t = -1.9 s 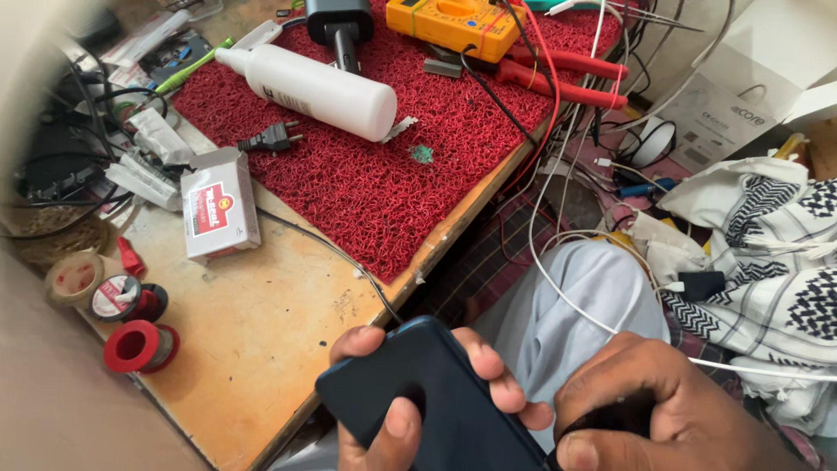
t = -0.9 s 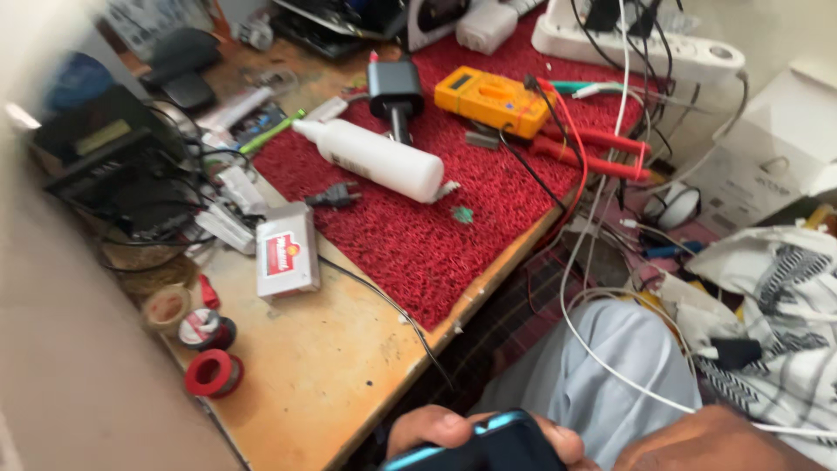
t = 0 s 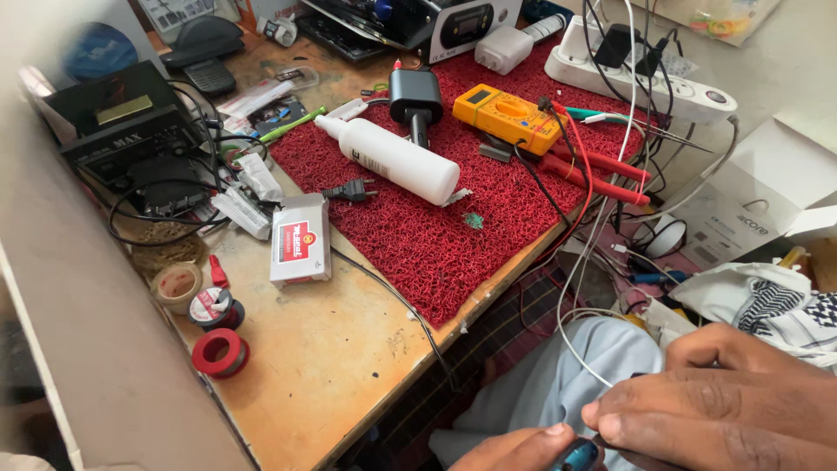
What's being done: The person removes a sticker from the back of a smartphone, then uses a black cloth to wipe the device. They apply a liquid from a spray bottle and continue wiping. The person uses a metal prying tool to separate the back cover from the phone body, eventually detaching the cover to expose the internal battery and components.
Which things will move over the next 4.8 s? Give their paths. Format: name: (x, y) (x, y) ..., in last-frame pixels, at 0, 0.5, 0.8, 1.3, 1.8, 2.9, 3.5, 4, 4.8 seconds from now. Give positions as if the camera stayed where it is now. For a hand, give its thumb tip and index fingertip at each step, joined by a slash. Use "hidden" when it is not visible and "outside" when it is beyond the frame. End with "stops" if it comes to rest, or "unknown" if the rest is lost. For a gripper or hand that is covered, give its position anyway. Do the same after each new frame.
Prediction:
blue Oppo smartphone: (575, 458) (571, 461) (561, 461) (560, 453) (553, 451) (455, 396) (447, 401) (444, 413) (437, 407)
black ESD anti-static sheet: (647, 451) (657, 356) (660, 355) (682, 321) (700, 294) (510, 143) (498, 177) (555, 284) (628, 393)
thin silver half razor blade: (458, 196) (458, 196) (458, 196) (458, 196) (458, 196) (456, 198) (493, 225) hidden hidden
left hand: (548, 463)/(554, 430) (555, 458)/(563, 429) (540, 461)/(558, 436) (554, 459)/(559, 409) outside/(577, 421) (471, 399)/(464, 348) (470, 404)/(459, 347) (461, 398)/(447, 345) (457, 403)/(447, 350)
right hand: (689, 469)/(627, 417) (670, 467)/(623, 424) (667, 458)/(617, 419) (654, 439)/(604, 414) (639, 428)/(596, 402) (471, 200)/(465, 178) (510, 228)/(506, 223) (552, 269)/(540, 265) (637, 283)/(630, 273)

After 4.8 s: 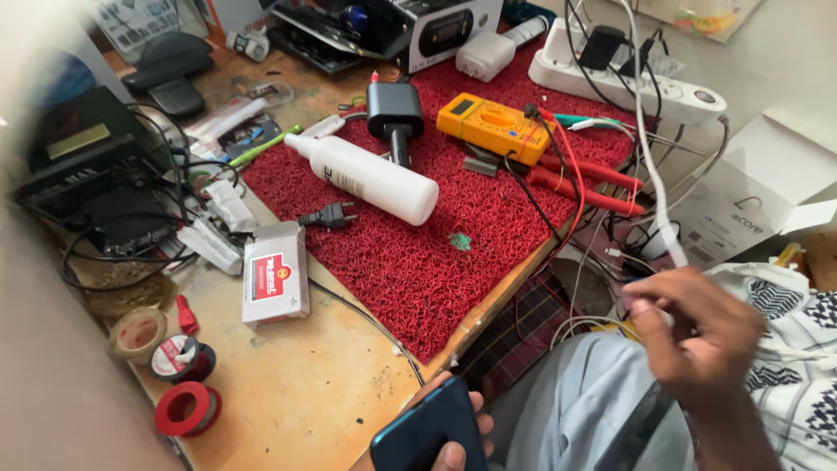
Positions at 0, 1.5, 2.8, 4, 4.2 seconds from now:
blue Oppo smartphone: (434, 438) (405, 363) (445, 300) (471, 322) (473, 321)
black ESD anti-static sheet: (641, 425) (450, 193) stops
grey metal prying blade: (480, 166) (478, 150) hidden (506, 242) (514, 242)
left hand: (455, 435)/(443, 372) (380, 300)/(383, 264) (418, 243)/(413, 226) (471, 306)/(471, 267) (473, 302)/(473, 264)
right hand: (645, 301)/(638, 291) (483, 155)/(483, 134) (499, 227)/(513, 215) (523, 253)/(506, 242) (524, 252)/(506, 238)

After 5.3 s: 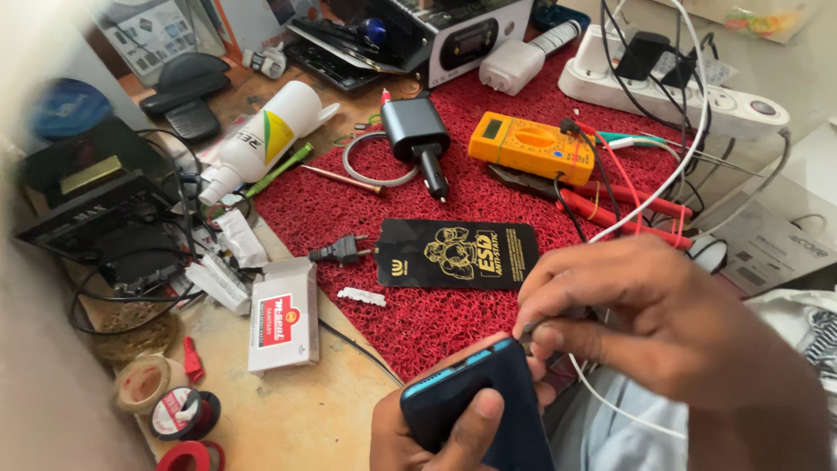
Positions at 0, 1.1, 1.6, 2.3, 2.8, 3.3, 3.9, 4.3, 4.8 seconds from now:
blue Oppo smartphone: (487, 421) (497, 435) (477, 415) (477, 414) (478, 414) (489, 416) (496, 420) (490, 407) (489, 407)
black ESD anti-static sheet: (458, 254) (458, 254) (458, 254) (496, 246) (507, 247) (520, 269) (509, 278) (497, 257) (481, 250)
grey metal prying blade: (530, 334) (534, 349) (490, 278) (506, 282) (512, 288) (531, 296) (543, 300) (511, 280) (507, 286)
left hand: (491, 391)/(502, 345) (495, 405)/(529, 358) (457, 367)/(488, 333) (466, 361)/(494, 335) (472, 361)/(498, 335) (492, 361)/(513, 335) (509, 365)/(526, 346) (493, 354)/(490, 304) (482, 352)/(476, 298)
right hand: (547, 349)/(531, 344) (553, 359)/(538, 338) (493, 259)/(472, 211) (537, 253)/(503, 233) (547, 314)/(502, 215) (557, 317)/(509, 257) (562, 314)/(505, 265) (545, 290)/(505, 173) (522, 303)/(508, 266)

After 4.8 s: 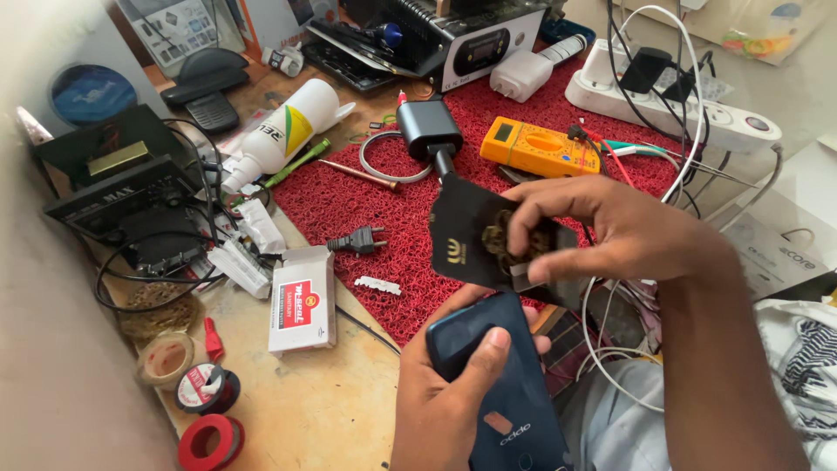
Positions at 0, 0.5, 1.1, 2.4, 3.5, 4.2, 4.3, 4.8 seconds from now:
blue Oppo smartphone: (502, 386) (494, 383) (495, 385) (502, 406) (484, 396) (460, 348) (457, 347) (468, 361)
black ESD anti-static sheet: (501, 239) (486, 236) (487, 238) (550, 274) (463, 256) (369, 245) (372, 255) (385, 251)
white spray bottle: (285, 132) (285, 132) (285, 132) (285, 132) (285, 132) outside outside (599, 346)
grey metal prying blade: (523, 273) (494, 255) hidden (487, 238) stops
left hand: (498, 334)/(491, 288) (478, 327)/(469, 279) (480, 328)/(470, 280) (503, 347)/(508, 317) (477, 331)/(491, 322) (422, 305)/(427, 279) (416, 304)/(425, 281) (431, 303)/(439, 281)
right hand: (536, 291)/(523, 257) (512, 245)/(474, 170) (510, 193)/(493, 165) (535, 317)/(542, 311) (458, 207)/(423, 179) outside outside (618, 343)/(537, 157)

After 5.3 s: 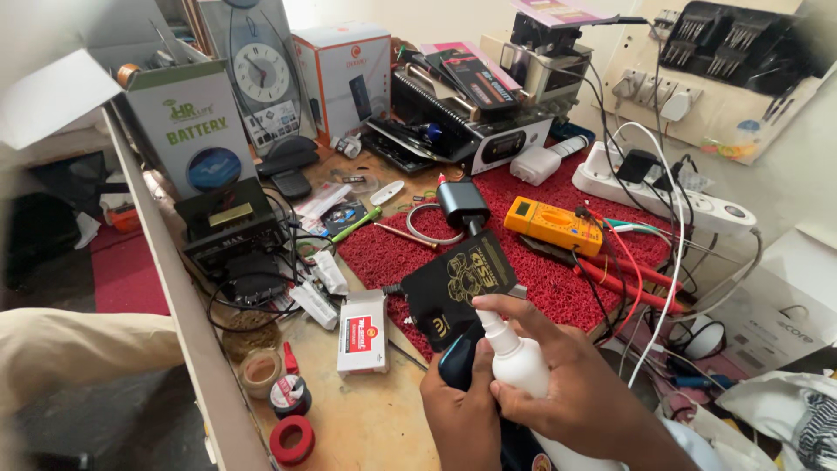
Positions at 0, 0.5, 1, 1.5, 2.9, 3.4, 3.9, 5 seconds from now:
blue Oppo smartphone: (490, 399) (505, 405) (503, 402) (500, 401) (518, 412) (527, 424) (532, 430) (534, 440)
black ESD anti-static sheet: (458, 285) (464, 288) (445, 297) (435, 297) (526, 293) (520, 296) (519, 321) (558, 320)
white spray bottle: (536, 399) (567, 394) (449, 168) (403, 158) (360, 174) stops
left hand: (483, 344)/(487, 351) (487, 347)/(490, 347) (473, 350)/(475, 334) (466, 345)/(471, 330) (499, 356)/(495, 325) (538, 371)/(525, 348) (544, 379)/(544, 370) (550, 386)/(549, 370)
right hand: (499, 389)/(481, 303) (521, 361)/(511, 276) (422, 149)/(449, 91) (371, 143)/(393, 110) (517, 320)/(514, 303) (524, 331)/(515, 317) (532, 342)/(512, 330) (554, 350)/(550, 344)

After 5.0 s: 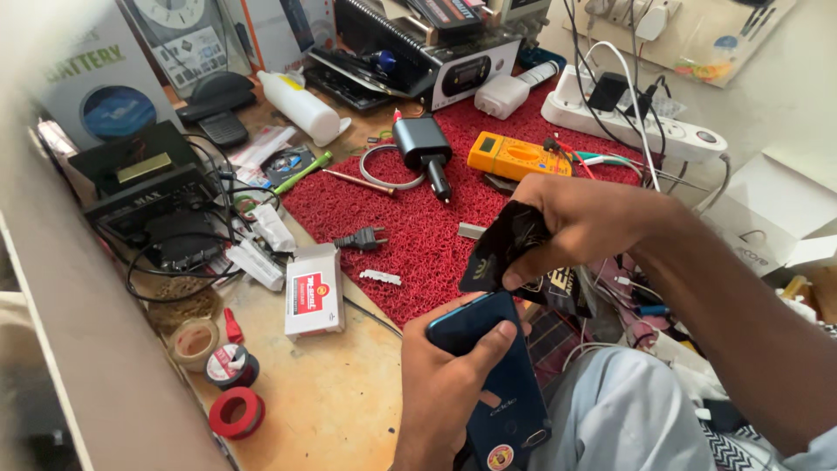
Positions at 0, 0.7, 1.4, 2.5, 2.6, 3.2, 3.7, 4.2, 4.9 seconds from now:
blue Oppo smartphone: (494, 379) (500, 386) (472, 237) (448, 237) (447, 234) (459, 231) (459, 231) (467, 218) (455, 233)
black ESD anti-static sheet: (521, 255) (533, 264) (554, 138) (541, 188) (546, 195) (550, 157) (550, 174) (554, 180) (534, 173)
left hand: (511, 325)/(511, 308) (507, 325)/(504, 303) (447, 151)/(471, 171) (403, 164)/(432, 206) (403, 164)/(431, 205) (428, 158)/(449, 181) (438, 155)/(456, 180) (450, 149)/(466, 182) (437, 171)/(482, 176)
right hand: (515, 287)/(512, 281) (526, 305)/(508, 288) (529, 187)/(525, 149) (522, 195)/(510, 160) (514, 190)/(512, 162) (512, 181)/(511, 154) (510, 184)/(512, 163) (512, 197)/(516, 173) (516, 209)/(499, 177)

